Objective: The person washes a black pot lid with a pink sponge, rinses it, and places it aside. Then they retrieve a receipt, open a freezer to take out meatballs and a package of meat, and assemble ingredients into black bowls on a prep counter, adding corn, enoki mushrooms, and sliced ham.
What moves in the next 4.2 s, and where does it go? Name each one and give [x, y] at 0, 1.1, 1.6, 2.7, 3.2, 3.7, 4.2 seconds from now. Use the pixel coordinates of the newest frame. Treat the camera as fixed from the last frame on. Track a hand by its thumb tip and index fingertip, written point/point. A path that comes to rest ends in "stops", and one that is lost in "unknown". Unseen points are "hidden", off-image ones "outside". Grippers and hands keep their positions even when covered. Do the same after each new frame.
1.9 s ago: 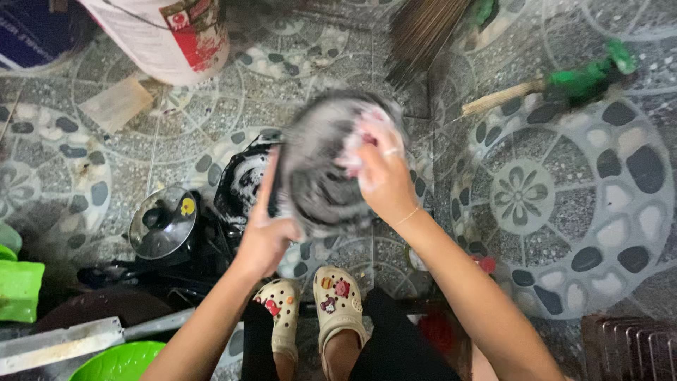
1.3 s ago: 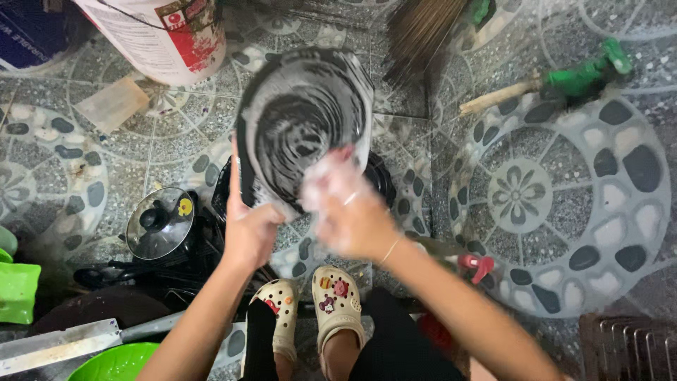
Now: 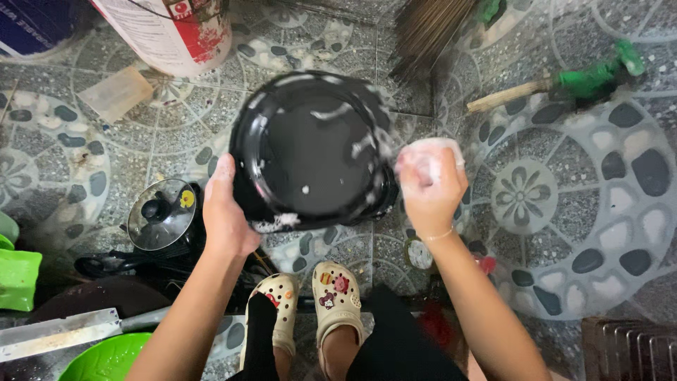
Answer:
black scalloped plate: [312, 150] [297, 145] [314, 159] [327, 176] [329, 170] [347, 187] [310, 138]
pink sponge: [425, 159] [342, 166] [369, 160] [320, 179] [284, 196] [319, 165] [282, 181]
left hand: [223, 162]/[245, 151] [225, 169]/[248, 168] [242, 172]/[261, 172] [261, 173]/[284, 168] [259, 171]/[291, 187] [279, 181]/[289, 205] [243, 163]/[270, 164]
right hand: [404, 159]/[407, 161] [324, 189]/[333, 143] [356, 180]/[372, 125] [318, 207]/[308, 193] [286, 224]/[284, 197] [314, 184]/[310, 166] [280, 228]/[274, 199]

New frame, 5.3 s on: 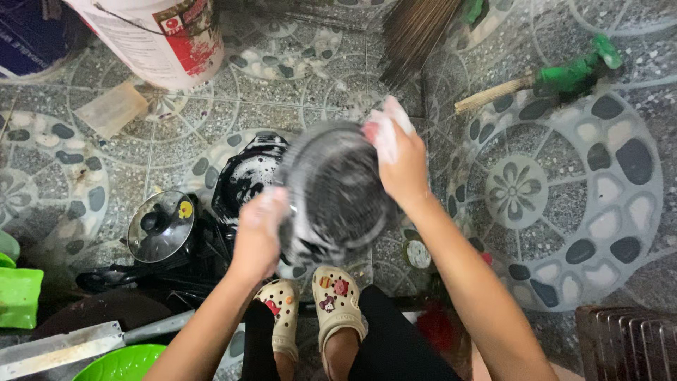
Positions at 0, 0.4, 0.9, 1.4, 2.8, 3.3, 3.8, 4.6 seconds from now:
black scalloped plate: [336, 193] [288, 137] [282, 133] [316, 169] [294, 160] [256, 189] [255, 182] [263, 178]
pink sponge: [379, 130] [341, 196] [315, 206] [341, 164] [334, 210] [400, 229] [383, 221] [374, 205]
left hand: [281, 196]/[291, 206] [212, 172]/[240, 153] [215, 165]/[238, 166] [259, 182]/[268, 200] [267, 179]/[270, 194] [268, 229]/[267, 224] [266, 235]/[265, 206] [253, 217]/[254, 189]
right hand: [374, 128]/[369, 114] [347, 190]/[346, 158] [318, 208]/[309, 178] [347, 174]/[339, 152] [335, 195]/[328, 199] [392, 214]/[387, 217] [382, 204]/[374, 203] [375, 184]/[381, 192]

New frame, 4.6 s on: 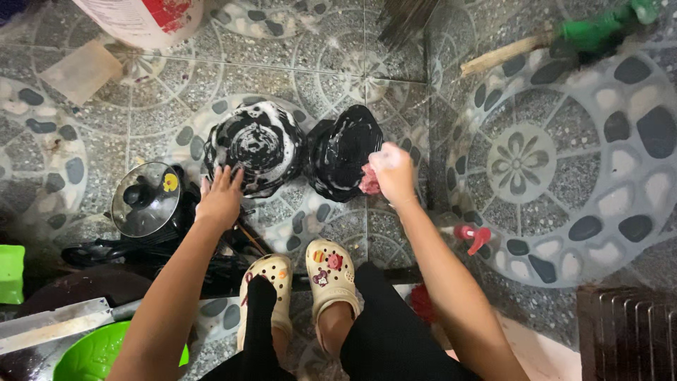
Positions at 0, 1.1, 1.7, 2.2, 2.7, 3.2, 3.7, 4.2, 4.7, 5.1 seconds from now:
black scalloped plate: [350, 148] [332, 141] [270, 154] [253, 147] stops
pink sponge: [370, 178] [309, 176] [274, 153] stops
green tap handle: [643, 10] [643, 10] [643, 10] [643, 10] [613, 7] [615, 13] [625, 19] stops
left hand: [245, 189]/[245, 160] [295, 168]/[297, 158] [243, 163]/[244, 151] [236, 161]/[231, 150] [330, 94]/[332, 86] [406, 102]/[416, 107] [413, 103]/[418, 109] [402, 75]/[413, 85] [405, 65]/[418, 57] [397, 58]/[414, 74]
right hand: [372, 155]/[378, 164] [317, 194]/[307, 182] [341, 169]/[336, 151] [408, 127]/[405, 111] [543, 13]/[542, 4] [556, 14]/[559, 10] [545, 12]/outside [419, 64]/[400, 87] [407, 64]/[395, 58] [422, 61]/[414, 64]

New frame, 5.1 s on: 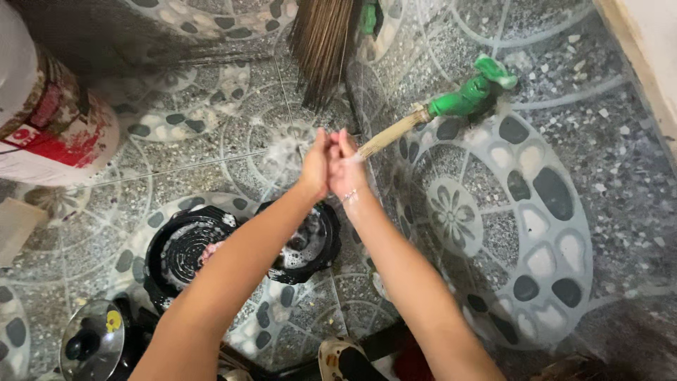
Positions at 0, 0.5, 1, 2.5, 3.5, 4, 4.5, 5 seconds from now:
green tap handle: [495, 73] [495, 73] [495, 73] [495, 73] [495, 73] [495, 73] [504, 109] [490, 103]
left hand: [321, 121]/[343, 132] [358, 167]/[358, 163] [340, 132]/[342, 137] [357, 149]/[365, 155] [343, 139]/[356, 138] [354, 150]/[364, 165] [327, 247]/[337, 224] [301, 248]/[293, 234]
right hand: [347, 117]/[340, 123] [362, 98]/[345, 105] [337, 112]/[320, 104] [334, 142]/[329, 141] [347, 150]/[344, 142] [339, 151]/[348, 166] [445, 119]/[461, 129] [443, 133]/[445, 140]

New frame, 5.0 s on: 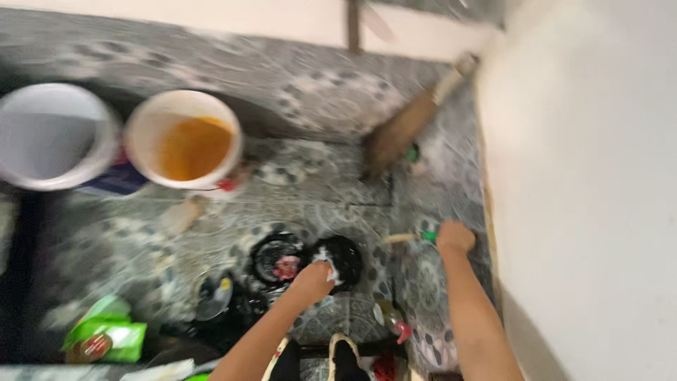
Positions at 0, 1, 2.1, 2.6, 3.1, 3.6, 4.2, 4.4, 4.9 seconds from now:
green tap handle: [460, 233] [455, 260] hidden hidden hidden hidden hidden hidden hidden
left hand: [340, 276]/[337, 266] outside outside outside outside outside outside outside outside
right hand: [443, 227]/[444, 230] [297, 341]/[291, 329] outside outside outside outside outside outside outside

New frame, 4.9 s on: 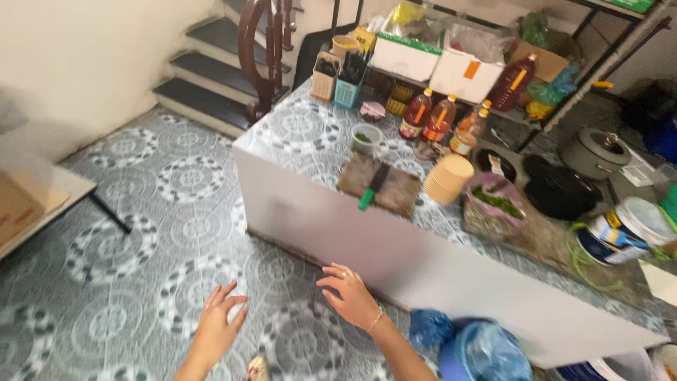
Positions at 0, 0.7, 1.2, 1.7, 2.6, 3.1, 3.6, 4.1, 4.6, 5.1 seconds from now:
white paper receipt: hidden hidden hidden hidden hidden outside outside outside outside [220, 49]
left hand: [247, 307]/[248, 295] [263, 197]/[262, 194] [208, 180]/[208, 180] [258, 101]/[259, 98] outside outside outside outside [326, 19]/[334, 15] [242, 79]/[242, 81]
right hand: [327, 294]/[322, 285] [322, 209]/[320, 205] [260, 178]/[256, 174] [293, 129]/[294, 126] outside [458, 3]/outside [555, 10]/outside outside [312, 27]/[308, 13] [187, 81]/[191, 91]

